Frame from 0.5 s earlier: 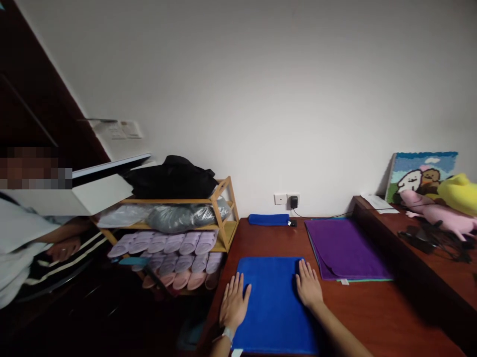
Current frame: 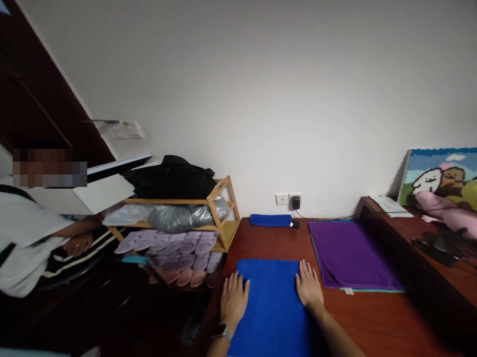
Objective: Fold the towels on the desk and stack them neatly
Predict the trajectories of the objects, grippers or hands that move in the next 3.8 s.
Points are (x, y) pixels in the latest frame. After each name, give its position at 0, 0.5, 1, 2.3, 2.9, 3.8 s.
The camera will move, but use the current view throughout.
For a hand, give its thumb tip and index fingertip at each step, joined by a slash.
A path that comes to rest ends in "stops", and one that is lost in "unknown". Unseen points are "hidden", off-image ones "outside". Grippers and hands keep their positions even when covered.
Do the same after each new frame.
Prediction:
left hand: (249, 282)/(243, 273) (270, 270)/(268, 258) (250, 262)/(246, 252) (251, 271)/(247, 257) (257, 291)/(252, 275) (297, 312)/(295, 289)
right hand: (296, 274)/(301, 261) (296, 274)/(301, 261) (297, 273)/(301, 260) (298, 286)/(302, 272) (298, 285)/(302, 271) (301, 314)/(303, 294)

